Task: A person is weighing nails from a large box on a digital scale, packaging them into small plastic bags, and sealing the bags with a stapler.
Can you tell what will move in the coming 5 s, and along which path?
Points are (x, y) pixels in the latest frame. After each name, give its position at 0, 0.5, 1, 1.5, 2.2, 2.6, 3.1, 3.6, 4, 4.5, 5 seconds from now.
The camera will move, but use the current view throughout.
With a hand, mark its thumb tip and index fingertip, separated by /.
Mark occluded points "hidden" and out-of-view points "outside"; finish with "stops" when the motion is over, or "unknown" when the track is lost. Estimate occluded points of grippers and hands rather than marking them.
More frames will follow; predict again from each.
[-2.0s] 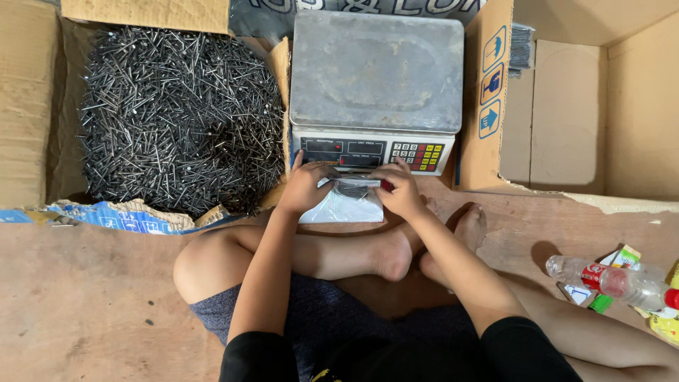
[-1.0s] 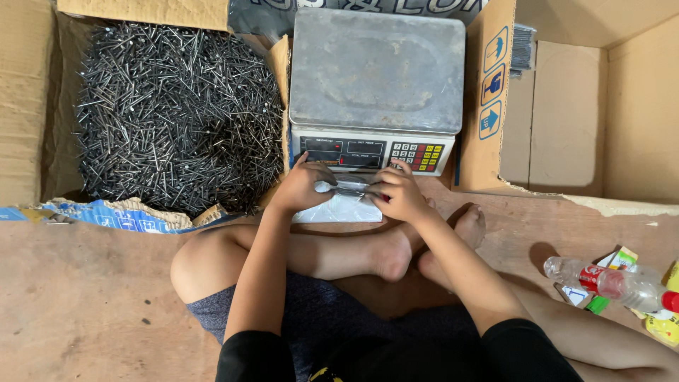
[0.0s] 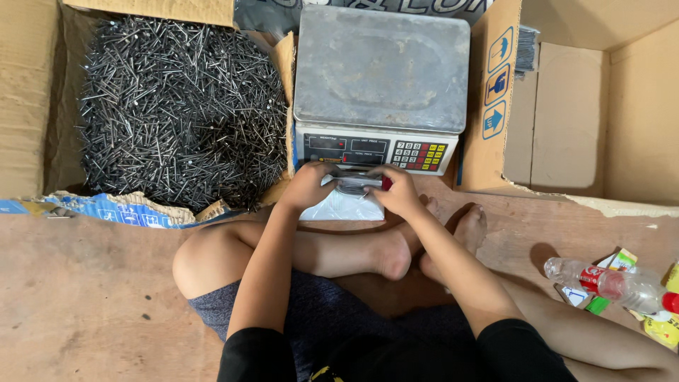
left hand: (338, 179)/(340, 171) (339, 175)/(338, 168) (338, 177)/(342, 166) (332, 176)/(341, 175) (333, 173)/(336, 167) (335, 180)/(338, 171) (335, 188)/(340, 182) (336, 179)/(333, 174) (334, 180)/(332, 174) (352, 182)/(351, 176) (358, 190)/(355, 171)
right hand: (365, 188)/(368, 174) (370, 180)/(373, 174) (367, 180)/(368, 172) (373, 191)/(367, 186) (370, 183)/(369, 175) (372, 187)/(370, 185) (371, 190)/(371, 188) (377, 181)/(377, 178) (376, 180)/(376, 178) (377, 181)/(380, 178) (378, 181)/(384, 180)

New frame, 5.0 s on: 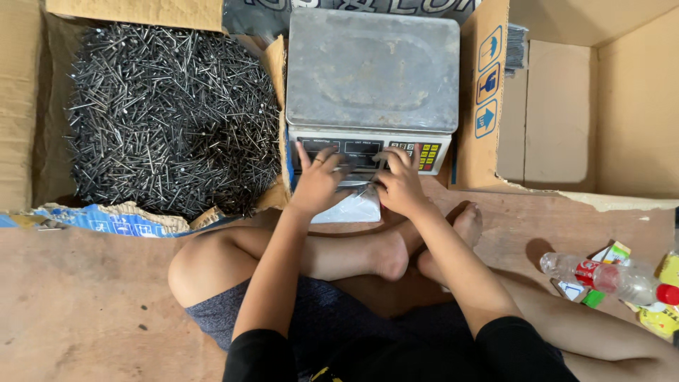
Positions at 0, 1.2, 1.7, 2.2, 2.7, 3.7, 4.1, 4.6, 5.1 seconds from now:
pink stapler: hidden (393, 186) (395, 181) (392, 177) (401, 177) (396, 177) (386, 181) (377, 180) (375, 178)
right hand: (372, 182)/(377, 181) (386, 188)/(397, 178) (393, 172)/(400, 171) (388, 171)/(403, 160) (420, 170)/(410, 169) (395, 172)/(402, 170) (376, 187)/(392, 162) (364, 182)/(377, 163) (357, 186)/(372, 163)

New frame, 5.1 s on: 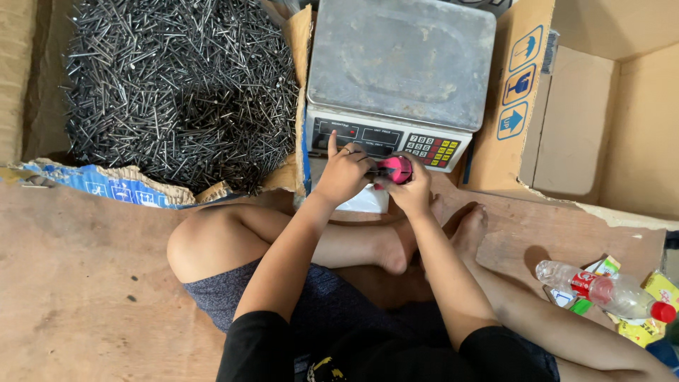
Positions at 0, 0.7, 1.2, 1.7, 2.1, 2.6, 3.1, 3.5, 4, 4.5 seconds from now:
small plastic bag of nails: (373, 175) (372, 177) (371, 177) (371, 175) (362, 171) (363, 172) (359, 174) (360, 176) (361, 175) (354, 172)
pink stapler: (396, 170) (393, 168) (391, 172) (392, 171) (392, 170) (386, 171) (377, 172) stops
left hand: (374, 175)/(372, 166) (378, 190)/(375, 165) (375, 187)/(374, 165) (373, 184)/(373, 165) (357, 180)/(351, 164) (353, 168)/(354, 166) (354, 172)/(354, 165) (363, 188)/(361, 166) (362, 182)/(359, 168) (345, 170)/(344, 166)
right hand: (375, 176)/(394, 154) (377, 182)/(393, 156) (379, 186)/(397, 159) (378, 188)/(386, 160) (379, 186)/(391, 155) (374, 188)/(384, 149) (361, 189)/(373, 157) (361, 191)/(374, 160) (364, 187)/(376, 161) (366, 189)/(372, 154)

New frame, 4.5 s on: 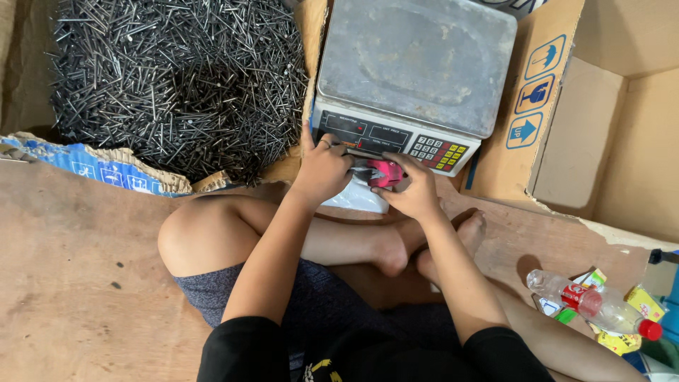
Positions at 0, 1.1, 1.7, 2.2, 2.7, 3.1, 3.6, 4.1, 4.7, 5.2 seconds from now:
small plastic bag of nails: (361, 171) (351, 175) (359, 172) (363, 171) (372, 169) (377, 167) (384, 176) (423, 205) (493, 197) (644, 123)
pink stapler: (385, 173) (369, 172) (377, 169) (389, 164) (424, 183) (427, 192) (431, 202) (435, 212) stops
left hand: (351, 168)/(350, 163) (343, 191)/(342, 157) (363, 182)/(359, 162) (361, 188)/(361, 157) (355, 173)/(354, 168) (357, 172)/(358, 167) (366, 174)/(362, 171) (423, 233)/(418, 200) (477, 246)/(489, 179) (599, 147)/outside
right hand: (373, 190)/(382, 155) (353, 187)/(368, 156) (360, 184)/(373, 156) (382, 179)/(392, 140) (428, 192)/(424, 171) (392, 182)/(397, 165) (401, 181)/(404, 179) (457, 190)/(460, 187) (490, 202)/(528, 152) (620, 153)/(677, 104)

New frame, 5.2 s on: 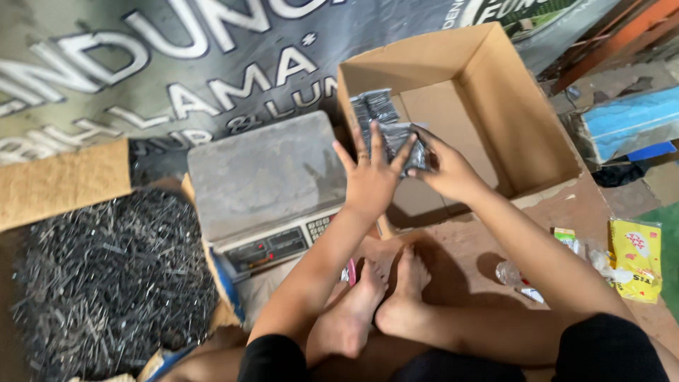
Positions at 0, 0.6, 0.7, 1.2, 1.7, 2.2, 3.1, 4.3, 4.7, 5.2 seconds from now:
small plastic bag of nails: (401, 146) (390, 137) (392, 140) (392, 139) (387, 137) (388, 137) (389, 138) (388, 153) stops
left hand: (395, 174)/(415, 138) (393, 154)/(396, 139) (389, 157)/(396, 141) (393, 173)/(395, 146) (381, 155)/(391, 139) (374, 155)/(391, 135) (382, 156)/(396, 136) (353, 224)/(340, 165) (297, 303)/(268, 252) (271, 332)/(247, 289)
right hand: (404, 172)/(410, 124) (395, 154)/(392, 130) (397, 154)/(395, 131) (406, 164)/(397, 137) (397, 156)/(390, 131) (405, 168)/(392, 138) (403, 162)/(396, 135) (407, 198)/(411, 147) (323, 286)/(308, 246) (279, 319)/(264, 292)

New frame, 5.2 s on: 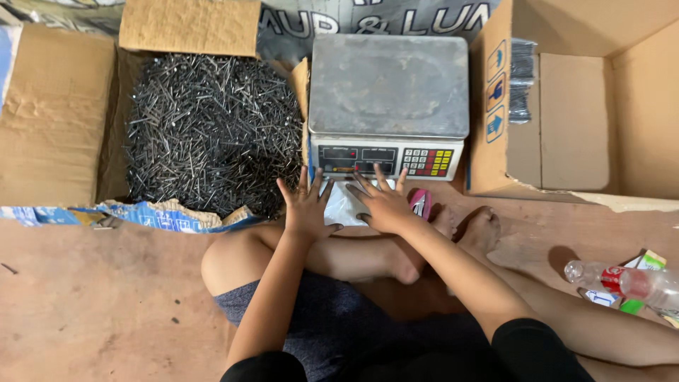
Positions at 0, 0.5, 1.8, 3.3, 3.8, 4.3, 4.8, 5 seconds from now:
empty clear plastic bag: hidden (360, 204) (364, 178) (242, 128) (257, 136) (272, 144) (290, 132) (294, 131)
left hand: (342, 228)/(333, 182) (338, 215)/(331, 188) (379, 225)/(370, 214) (241, 151)/(246, 147) (247, 142)/(255, 143) (261, 145)/(267, 149) (278, 144)/(280, 144) (288, 147)/(285, 144)
right hand: (358, 217)/(350, 189) (333, 203)/(332, 194) (379, 156)/(377, 154) (265, 124)/(260, 111) (273, 125)/(270, 105) (288, 155)/(276, 140) (318, 153)/(304, 128) (319, 145)/(304, 116)

